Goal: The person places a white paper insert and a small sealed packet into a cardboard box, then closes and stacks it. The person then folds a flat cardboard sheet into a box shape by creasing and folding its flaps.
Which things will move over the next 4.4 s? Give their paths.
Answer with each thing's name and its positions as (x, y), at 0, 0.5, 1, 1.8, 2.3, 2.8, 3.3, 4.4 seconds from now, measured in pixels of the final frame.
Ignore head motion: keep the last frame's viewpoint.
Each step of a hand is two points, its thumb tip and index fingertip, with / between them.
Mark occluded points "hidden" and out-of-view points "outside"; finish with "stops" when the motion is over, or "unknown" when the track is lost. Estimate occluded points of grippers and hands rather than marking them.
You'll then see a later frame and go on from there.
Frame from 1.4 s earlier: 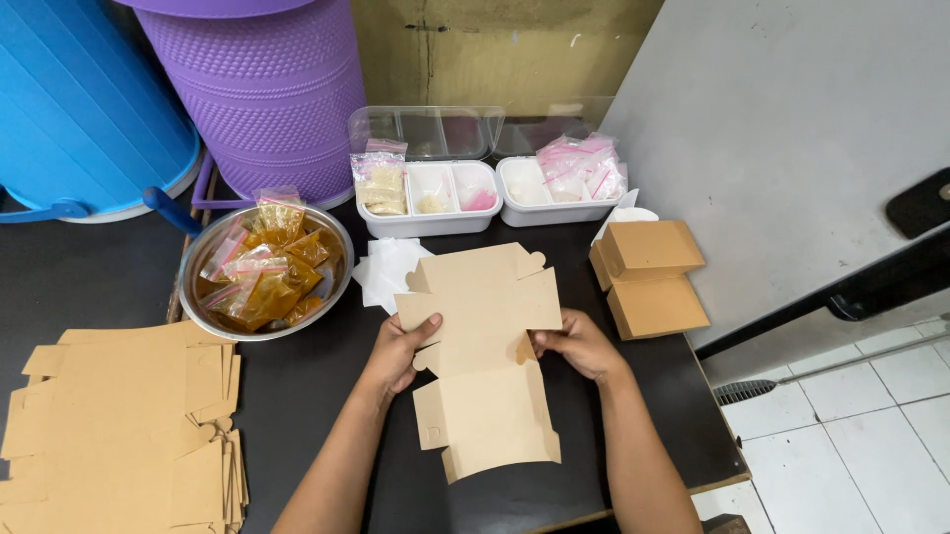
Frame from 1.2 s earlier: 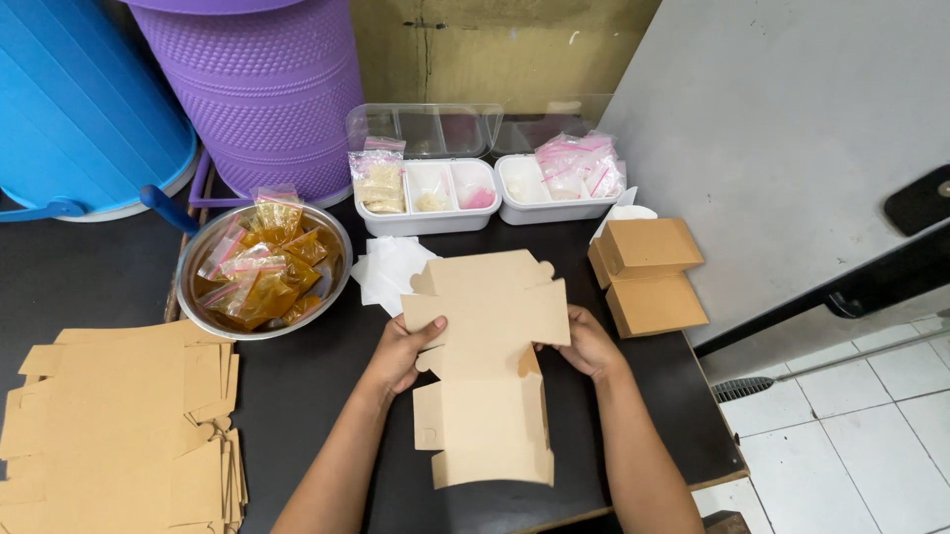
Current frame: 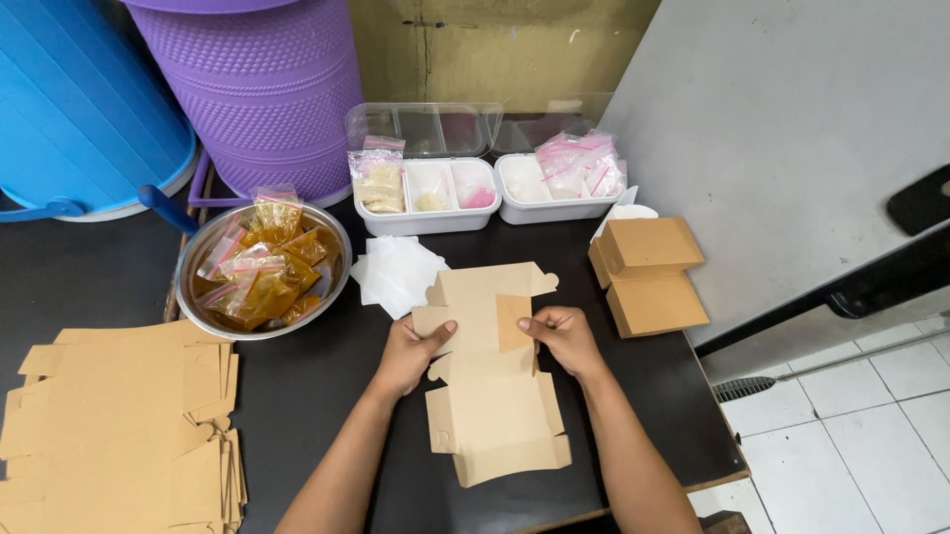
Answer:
flat brown cardboard box blank: (490, 371) (494, 376) (493, 405) (497, 404) (498, 409) (501, 396) (496, 391) (488, 345)
left hand: (463, 318)/(459, 321) (461, 323)/(454, 323) (469, 329)/(462, 332) (469, 331)/(464, 338) (470, 336)/(464, 342) (465, 326)/(458, 316) (449, 318)/(442, 308) (403, 305)/(445, 296)
right hand: (522, 322)/(528, 330) (519, 335)/(528, 336) (537, 324)/(534, 316) (525, 307)/(532, 313) (544, 297)/(541, 308) (538, 310)/(541, 281) (553, 312)/(542, 291) (540, 304)/(566, 278)

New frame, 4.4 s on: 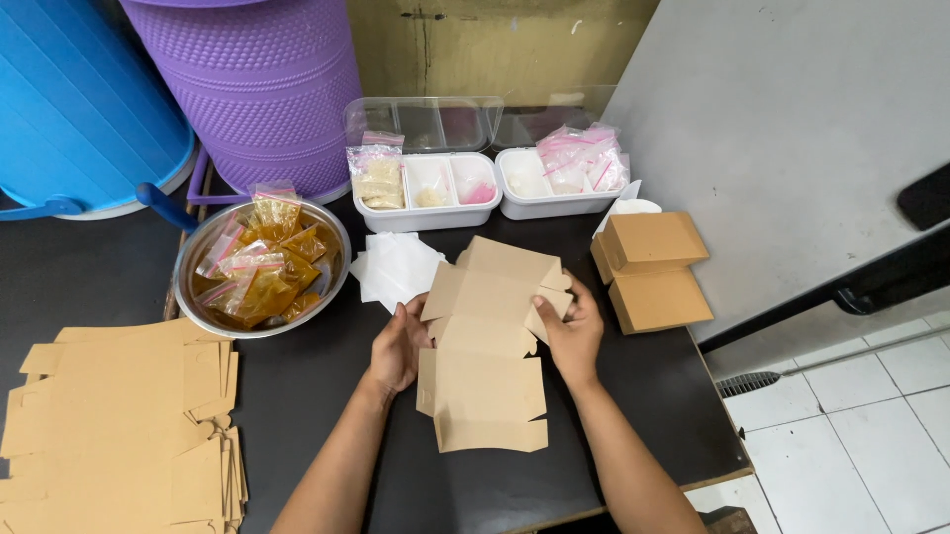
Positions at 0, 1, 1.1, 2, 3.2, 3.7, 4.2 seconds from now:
flat brown cardboard box blank: (487, 341) (490, 358) (482, 363) (469, 395) (460, 390) (453, 396) (450, 399)
left hand: (401, 301)/(443, 292) (504, 367)/(494, 328) (519, 378)/(500, 329) (495, 357)/(494, 321) (481, 338)/(482, 317) (465, 329)/(472, 316) (462, 327)/(469, 316)
right hand: (540, 300)/(565, 274) (532, 307)/(556, 271) (513, 312)/(537, 275) (493, 336)/(491, 330) (491, 331)/(505, 331) (485, 334)/(502, 336) (481, 338)/(500, 341)

